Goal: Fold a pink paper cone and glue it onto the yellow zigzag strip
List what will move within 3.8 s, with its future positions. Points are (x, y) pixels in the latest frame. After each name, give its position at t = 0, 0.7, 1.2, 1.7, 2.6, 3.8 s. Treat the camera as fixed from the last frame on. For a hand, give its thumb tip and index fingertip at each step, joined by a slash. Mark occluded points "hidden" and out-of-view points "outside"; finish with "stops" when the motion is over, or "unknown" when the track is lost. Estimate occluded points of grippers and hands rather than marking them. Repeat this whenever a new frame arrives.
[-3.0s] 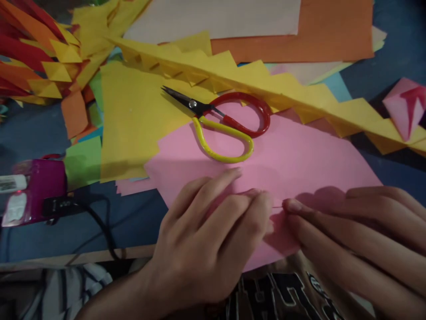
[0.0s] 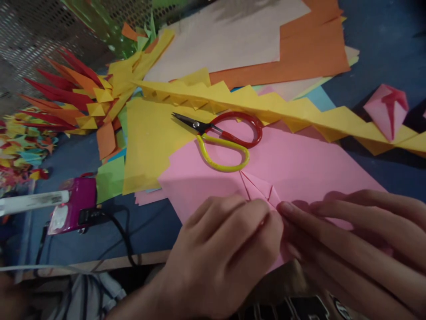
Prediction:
folded pink paper cone: (261, 191) (264, 193) (265, 193) (264, 191) (261, 192) (270, 190)
left hand: (267, 232)/(280, 217) (259, 236)/(275, 218) (256, 236)/(281, 222) (264, 235)/(286, 223) (253, 228)/(276, 204) (255, 237)/(271, 206)
right hand: (308, 241)/(283, 235) (309, 239)/(291, 229) (327, 230)/(290, 221) (344, 233)/(295, 218) (333, 228)/(288, 219) unknown

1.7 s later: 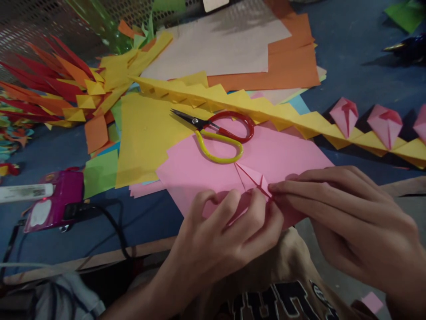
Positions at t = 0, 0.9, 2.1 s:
left hand: (255, 220)/(273, 207) (246, 210)/(265, 189) (247, 220)/(261, 193)

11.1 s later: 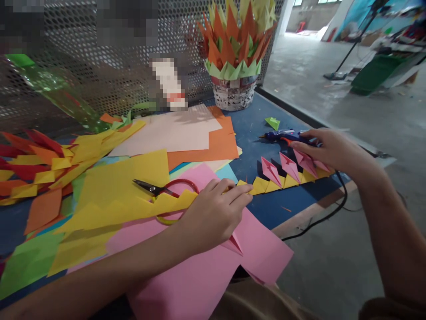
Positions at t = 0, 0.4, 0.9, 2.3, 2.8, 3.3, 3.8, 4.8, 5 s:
folded pink paper cone: (236, 243) (236, 243) (229, 238) (256, 169) (260, 173) stops
yellow zigzag paper strip: (193, 200) (200, 201) (199, 204) (236, 195) (240, 196) stops
left hand: (241, 204)/(251, 197) (228, 202)/(250, 199) (234, 197)/(259, 196) (263, 172)/(268, 158) (268, 174)/(268, 167) (265, 174)/(268, 165) (262, 175)/(269, 165) (259, 201)/(264, 191) (259, 203)/(263, 190)
right hand: (297, 134)/(303, 138) (272, 240)/(263, 231) (239, 241)/(233, 243) (274, 205)/(273, 192) (275, 206)/(273, 192) (274, 206)/(272, 193) (272, 208)/(266, 192) (291, 205)/(279, 186) (292, 206)/(281, 187)

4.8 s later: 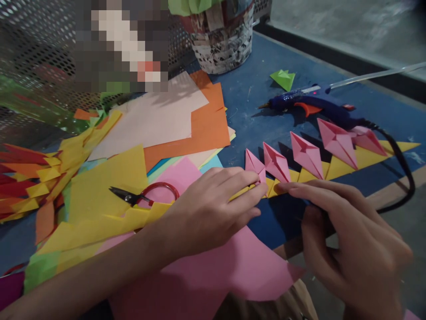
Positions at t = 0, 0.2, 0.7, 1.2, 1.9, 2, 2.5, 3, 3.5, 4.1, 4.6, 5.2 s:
yellow zigzag paper strip: (230, 196) (229, 196) (225, 199) (224, 198) (223, 198) (223, 198) (226, 198) (226, 199) (226, 199) (223, 198) (222, 199) (212, 237)
left hand: (256, 208)/(265, 191) (257, 210)/(264, 189) (262, 217)/(267, 189) (264, 216)/(265, 192) (263, 215)/(266, 191) (262, 213)/(266, 191) (247, 202)/(266, 191) (248, 205)/(264, 193) (248, 205)/(265, 192) (252, 206)/(268, 193) (244, 199)/(264, 192) (181, 254)/(223, 232)
right hand: (307, 212)/(288, 188) (309, 213)/(291, 189) (310, 212)/(291, 189) (308, 211)/(288, 192) (284, 203)/(277, 183) (285, 204)/(276, 182) (286, 204)/(276, 183) (287, 203)/(276, 182) (291, 205)/(279, 185) (316, 209)/(304, 192) (304, 209)/(295, 193) (317, 225)/(306, 215)

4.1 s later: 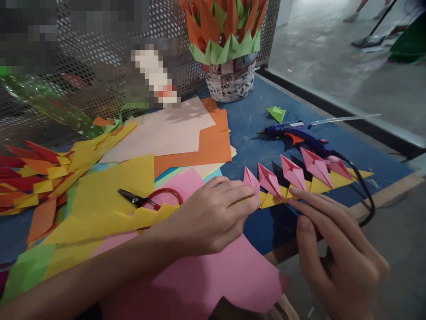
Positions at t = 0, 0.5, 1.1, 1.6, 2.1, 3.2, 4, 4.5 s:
yellow zigzag paper strip: (223, 205) (223, 206) (218, 227) (194, 269) stops
pink paper sheets: (193, 265) (193, 265) (193, 265) (193, 265) (193, 265) (201, 254) outside hidden
left hand: (248, 214)/(262, 204) (241, 207)/(258, 202) (192, 243)/(226, 226) (151, 307)/(178, 278) (118, 313)/(144, 280) outside unknown
right hand: (300, 219)/(290, 203) (291, 220)/(282, 204) (300, 232)/(290, 220) (282, 265)/(285, 245) (279, 270)/(288, 248) (293, 274)/(291, 244) (209, 306)/(211, 267) (191, 238)/(195, 216)

